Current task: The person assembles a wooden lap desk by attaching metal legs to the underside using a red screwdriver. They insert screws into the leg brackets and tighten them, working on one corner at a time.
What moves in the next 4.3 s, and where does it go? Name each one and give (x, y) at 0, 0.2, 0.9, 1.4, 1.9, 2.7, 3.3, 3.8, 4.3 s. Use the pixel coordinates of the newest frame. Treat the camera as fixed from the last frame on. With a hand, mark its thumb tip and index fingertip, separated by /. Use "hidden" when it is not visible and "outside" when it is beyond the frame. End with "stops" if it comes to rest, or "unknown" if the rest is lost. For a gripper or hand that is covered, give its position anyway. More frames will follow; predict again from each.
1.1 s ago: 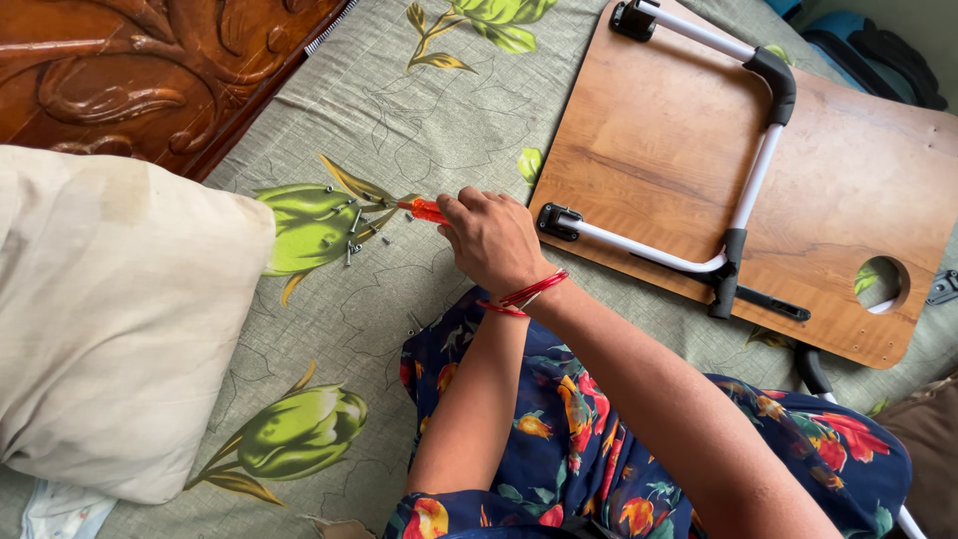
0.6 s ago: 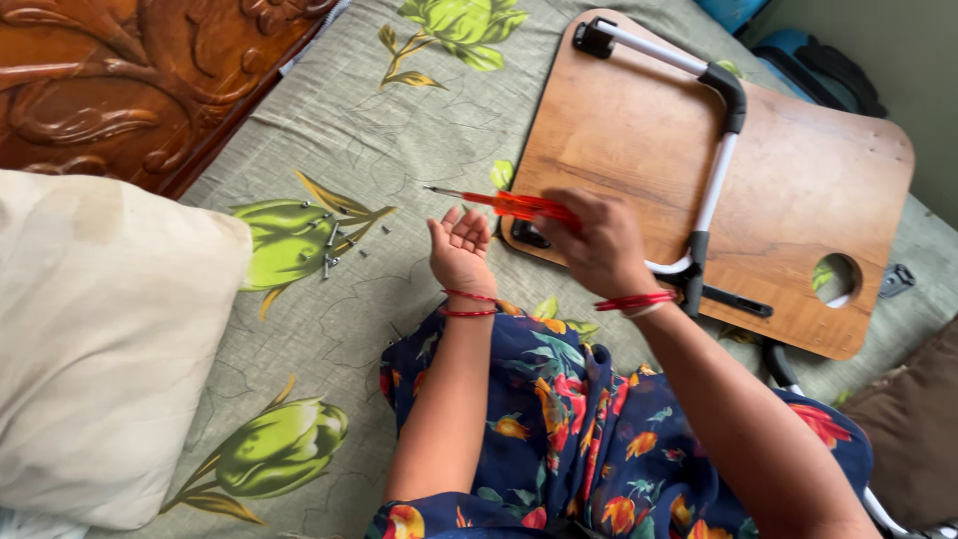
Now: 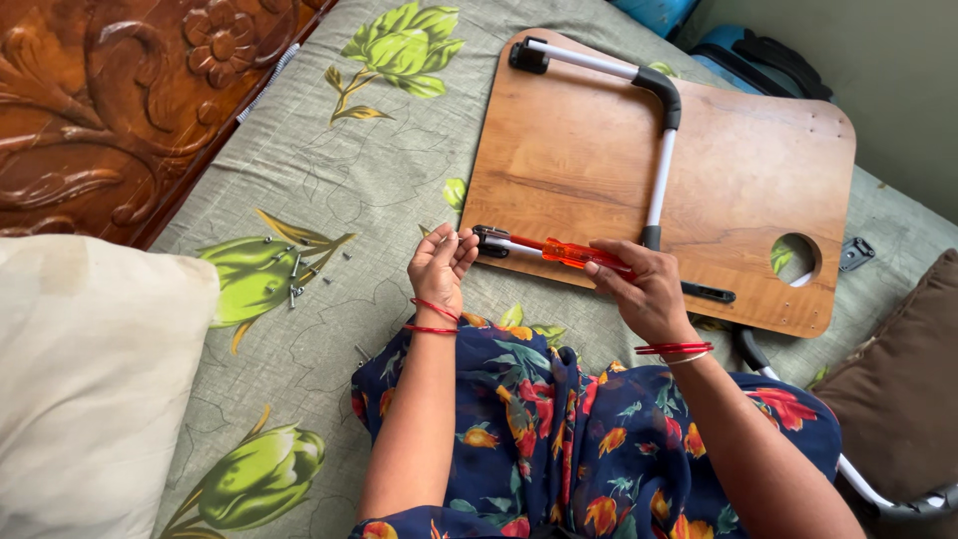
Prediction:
red screwdriver: (557, 252) (555, 250) (561, 248) (562, 251) (578, 232) (660, 198) (749, 211) (673, 245) (775, 294)
wooden lap desk with metal leg: (659, 187) (659, 187) (659, 187) (659, 187) (659, 187) (659, 171) (629, 223) (643, 238) (671, 289)
left hand: (454, 235)/(451, 226) (462, 233)/(451, 227) (471, 237)/(459, 215) (475, 240)/(456, 212) (470, 223)/(446, 204) (502, 168)/(491, 184) (598, 367)/(595, 377) (620, 397)/(616, 416) (747, 503)/(739, 510)
right hand: (587, 266)/(591, 246) (589, 265)/(591, 246) (593, 262)/(595, 244) (595, 259)/(595, 248) (614, 249)/(608, 240) (671, 241)/(673, 225) (764, 245)/(762, 230) (712, 285)/(704, 260) (845, 333)/(821, 306)

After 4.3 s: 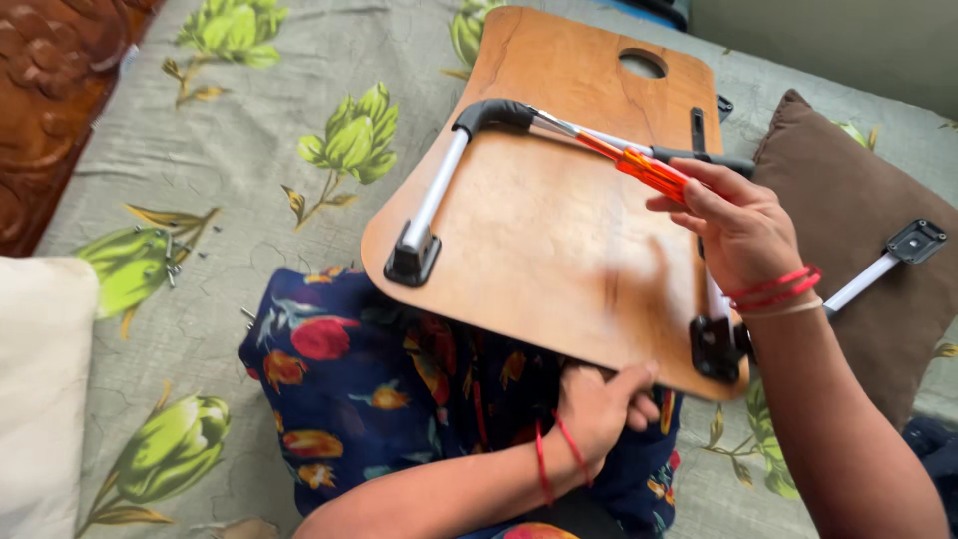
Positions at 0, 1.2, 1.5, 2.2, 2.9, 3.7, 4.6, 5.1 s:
red screwdriver: (632, 163) (627, 151) (527, 199) (504, 245) (496, 260) stops
wooden lap desk with metal leg: (569, 195) (506, 207) (405, 201) (361, 189) (365, 193) (366, 194) (363, 194) (376, 183)
left hand: (643, 369)/(641, 379) (382, 243)/(371, 251) (294, 288)/(296, 275) (337, 365)/(274, 320) (340, 362)/(301, 325) (329, 369)/(312, 328) (349, 356)/(303, 325) (340, 343)/(309, 317)
right hand: (693, 185)/(674, 167) (661, 179)/(660, 166) (583, 204)/(578, 192) (550, 204)/(533, 202) (539, 218)/(521, 215) stops

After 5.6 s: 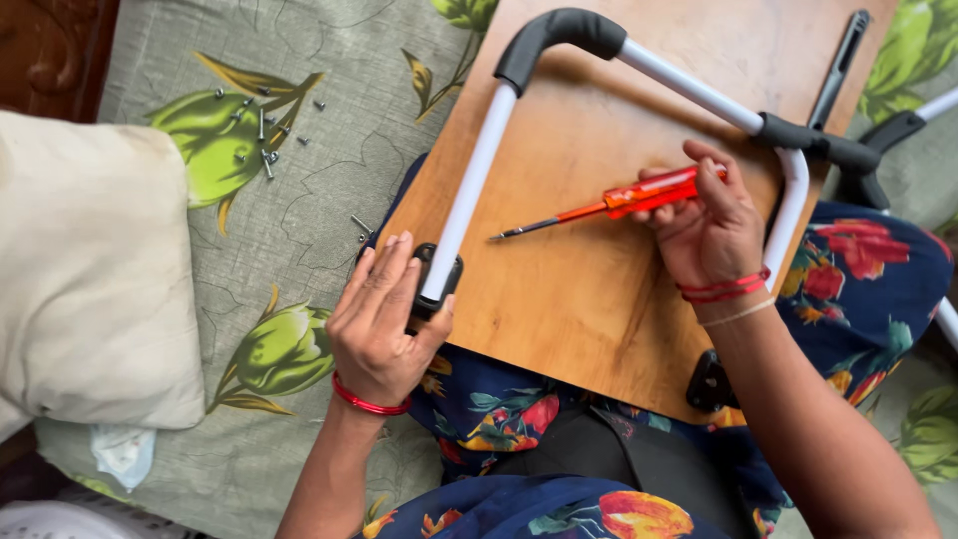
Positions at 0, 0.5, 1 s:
wooden lap desk with metal leg: (644, 120) (662, 143) (656, 132)

